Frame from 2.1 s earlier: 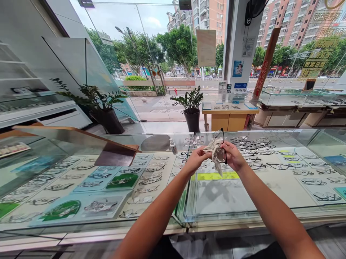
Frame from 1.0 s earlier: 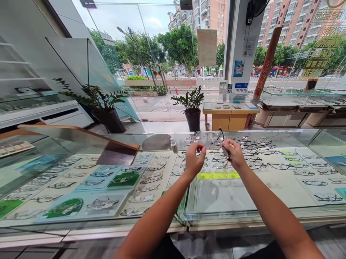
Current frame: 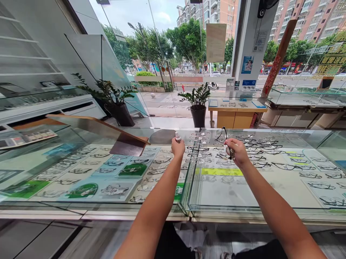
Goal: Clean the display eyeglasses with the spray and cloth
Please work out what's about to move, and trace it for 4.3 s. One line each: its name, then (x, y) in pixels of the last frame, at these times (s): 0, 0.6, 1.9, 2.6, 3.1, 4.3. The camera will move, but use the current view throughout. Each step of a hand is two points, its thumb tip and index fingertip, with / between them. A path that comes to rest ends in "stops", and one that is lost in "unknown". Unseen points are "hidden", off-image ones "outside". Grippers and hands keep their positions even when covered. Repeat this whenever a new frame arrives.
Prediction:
black half-rim eyeglasses: (228, 145) (229, 146) (219, 108) (222, 108) (222, 107) (225, 107)
beige cleaning cloth: (229, 150) (231, 154) (264, 119) (263, 123) stops
small white spray bottle: (178, 138) (189, 138) (179, 111) (186, 116) stops
left hand: (182, 141)/(179, 138) (200, 136)/(196, 138) (207, 113)/(191, 90) (211, 116)/(195, 100) (212, 116)/(196, 98) (211, 114)/(197, 97)
right hand: (224, 140)/(225, 145) (226, 143)/(228, 148) (259, 107)/(263, 97) (237, 120)/(248, 106) (238, 117)/(248, 103) (239, 115)/(249, 100)

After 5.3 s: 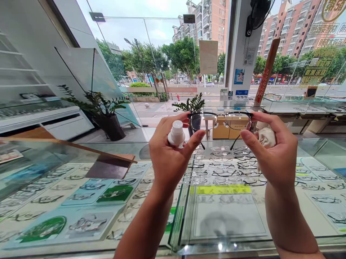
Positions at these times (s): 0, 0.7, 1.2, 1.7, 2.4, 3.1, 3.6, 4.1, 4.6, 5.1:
beige cleaning cloth: (267, 138) (263, 137) (260, 136) (257, 136) (255, 136) (258, 134) (262, 136) (254, 135) (258, 136) (258, 137)
small white spray bottle: (176, 135) (177, 134) (182, 138) (180, 137) (178, 137) (172, 131) (176, 129) (173, 134) (176, 128) (179, 128)
left hand: (204, 131)/(191, 116) (206, 131)/(191, 115) (210, 135)/(193, 117) (210, 136)/(192, 115) (209, 135)/(192, 115) (203, 129)/(189, 115) stops
right hand: (241, 129)/(248, 113) (239, 130)/(245, 115) (237, 129)/(243, 115) (236, 130)/(241, 116) (233, 131)/(239, 117) (234, 129)/(243, 115) (236, 131)/(251, 108) (232, 129)/(239, 114) (234, 128)/(245, 111) (232, 130)/(244, 114)

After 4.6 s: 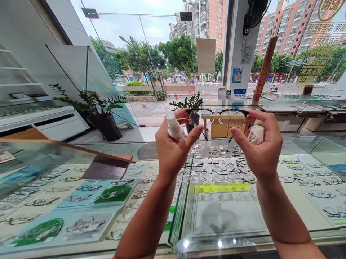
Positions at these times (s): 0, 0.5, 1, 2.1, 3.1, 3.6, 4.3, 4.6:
black half-rim eyeglasses: (216, 118) (216, 119) (213, 120) (212, 120) (217, 123) (216, 123) (221, 133) (224, 144)
beige cleaning cloth: (256, 134) (256, 135) (251, 135) (256, 134) (256, 142) (254, 143) (258, 139) (245, 147)
small white spray bottle: (175, 127) (177, 127) (175, 130) (179, 137) (181, 138) (175, 134) (191, 134) (202, 148)
left hand: (203, 126)/(189, 110) (204, 126)/(190, 111) (204, 128)/(185, 111) (206, 129)/(179, 108) (213, 134)/(184, 110) (209, 132)/(185, 116) (206, 128)/(205, 122) (211, 132)/(214, 135)
right hand: (232, 127)/(243, 110) (230, 129)/(242, 112) (229, 128)/(237, 114) (238, 123)/(241, 113) (250, 116)/(247, 118) (245, 116)/(244, 122) (239, 126)/(236, 123) (221, 146)/(215, 131)

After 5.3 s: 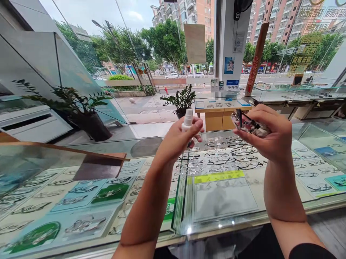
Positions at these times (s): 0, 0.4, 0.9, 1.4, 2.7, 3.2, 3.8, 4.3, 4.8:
black half-rim eyeglasses: (246, 122) (256, 140) (270, 154) hidden hidden hidden hidden hidden hidden
thin dark-framed eyeglasses: hidden hidden hidden hidden hidden (215, 146) (213, 153) (216, 146) (205, 154)
beige cleaning cloth: (258, 130) (263, 139) hidden hidden hidden hidden hidden hidden hidden
small white spray bottle: (188, 124) (167, 132) (168, 136) (173, 134) (169, 140) (158, 146) (158, 151) (160, 154) (160, 154)
left hand: (206, 121)/(201, 125) (190, 133)/(182, 133) (192, 137)/(183, 140) (191, 135)/(174, 144) (185, 141)/(177, 143) (164, 147)/(161, 145) (165, 152)/(159, 148) (184, 142)/(183, 142) (202, 150)/(202, 151)
right hand: (231, 130)/(235, 127) (259, 141)/(257, 140) (276, 158)/(273, 158) (274, 157)/(269, 157) (263, 137)/(260, 137) (217, 143)/(212, 141) (214, 150)/(209, 149) (218, 145)/(214, 143) (210, 155)/(203, 152)

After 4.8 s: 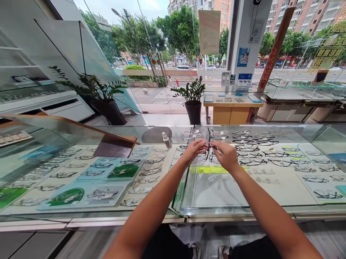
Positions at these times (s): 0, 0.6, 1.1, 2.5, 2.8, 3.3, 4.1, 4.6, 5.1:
thin dark-framed eyeglasses: (209, 145) (209, 145) (211, 147) (220, 143) (218, 144) (226, 139) (220, 144) (228, 135) (233, 134)
beige cleaning cloth: hidden hidden (222, 156) (227, 151) (226, 152) (233, 147) (225, 151) (215, 166) (212, 179)
left hand: (207, 141)/(207, 143) (211, 145)/(206, 143) (211, 146)/(208, 145) (212, 146)/(214, 144) (212, 146)/(213, 146) (211, 145)/(212, 146) (227, 158)/(223, 157) (212, 157)/(209, 160) (215, 174)/(222, 167)
right hand: (214, 147)/(207, 144) (215, 144)/(212, 144) (212, 146)/(214, 149) (221, 139)/(221, 141) (219, 141)/(222, 144) (230, 135)/(230, 135) (225, 136)/(227, 135) (235, 131)/(238, 131) (235, 131)/(238, 131)

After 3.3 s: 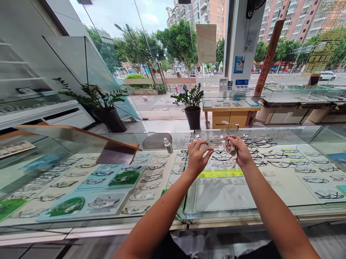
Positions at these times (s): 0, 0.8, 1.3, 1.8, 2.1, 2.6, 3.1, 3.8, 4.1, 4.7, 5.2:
thin dark-framed eyeglasses: (226, 142) (220, 148) (227, 139) (232, 138) (235, 138) (235, 138) (237, 139) (236, 137) (226, 143) (213, 151) (211, 155)
beige cleaning cloth: (232, 150) (225, 153) (216, 169) (214, 181) (210, 185) (207, 183) stops
small white spray bottle: (168, 146) (168, 146) (168, 146) (168, 146) (168, 146) (168, 146) (168, 142) (177, 139) (194, 144) (202, 149) (201, 149)
left hand: (212, 149)/(212, 149) (227, 161)/(223, 160) (213, 160)/(210, 163) (216, 177)/(223, 170) (216, 171)/(218, 169) (200, 143)/(199, 145) (174, 144)/(160, 139) (180, 134)/(181, 137) (188, 132)/(197, 145) (201, 140)/(205, 148) (206, 143)/(204, 147)
right hand: (229, 138)/(230, 138) (225, 139)/(226, 139) (234, 134)/(236, 134) (234, 134)/(237, 134) (235, 134)/(238, 134) (240, 133)/(240, 134) (241, 133)/(241, 135) (237, 135)/(237, 136) (224, 140)/(226, 142) (213, 150)/(215, 152) (209, 154)/(211, 156)

